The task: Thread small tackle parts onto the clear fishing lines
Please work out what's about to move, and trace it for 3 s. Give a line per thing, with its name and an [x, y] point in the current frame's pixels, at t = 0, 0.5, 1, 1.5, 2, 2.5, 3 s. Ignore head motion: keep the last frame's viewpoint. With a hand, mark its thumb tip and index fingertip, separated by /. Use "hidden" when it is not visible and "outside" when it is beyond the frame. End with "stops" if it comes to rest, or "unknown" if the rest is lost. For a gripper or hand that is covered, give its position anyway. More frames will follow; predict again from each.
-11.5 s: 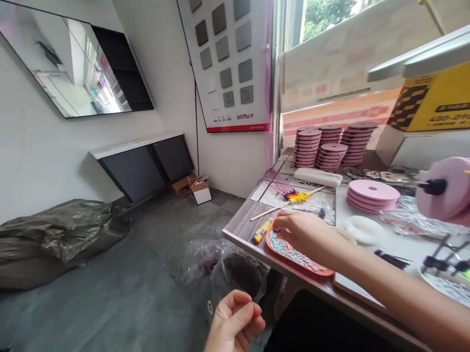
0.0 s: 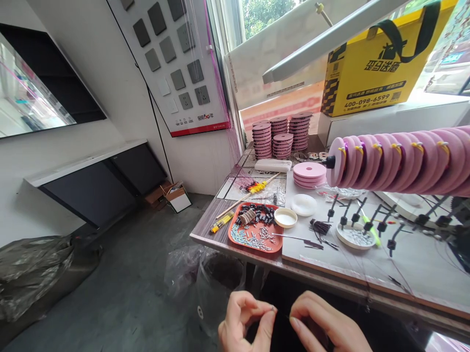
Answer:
clear fishing line: hidden hidden [314, 285] [312, 257] [314, 257] [343, 257] [349, 257]

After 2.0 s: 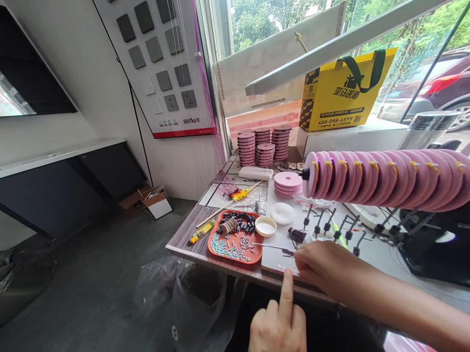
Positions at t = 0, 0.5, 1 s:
clear fishing line: [293, 269] [319, 268] [324, 269]
left hand: [280, 311]/[291, 322] [276, 298]/[295, 271] [277, 293]/[297, 266]
right hand: [309, 270]/[309, 281] [386, 277]/[386, 299] [389, 274]/[385, 290]

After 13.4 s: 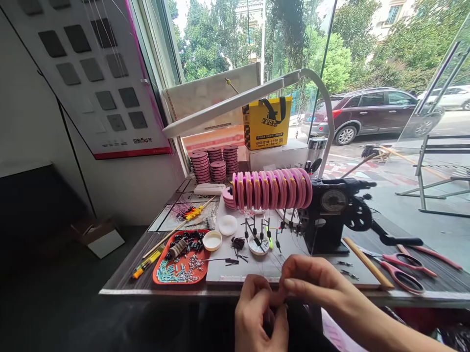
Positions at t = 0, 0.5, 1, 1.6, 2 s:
left hand: [281, 301]/[288, 314] [276, 303]/[294, 312] [277, 306]/[284, 319] [279, 307]/[282, 320] [288, 315]/[288, 327]
right hand: [281, 282]/[289, 293] [274, 281]/[280, 283] [286, 299]/[285, 311] [288, 305]/[285, 314] [300, 316]/[280, 325]

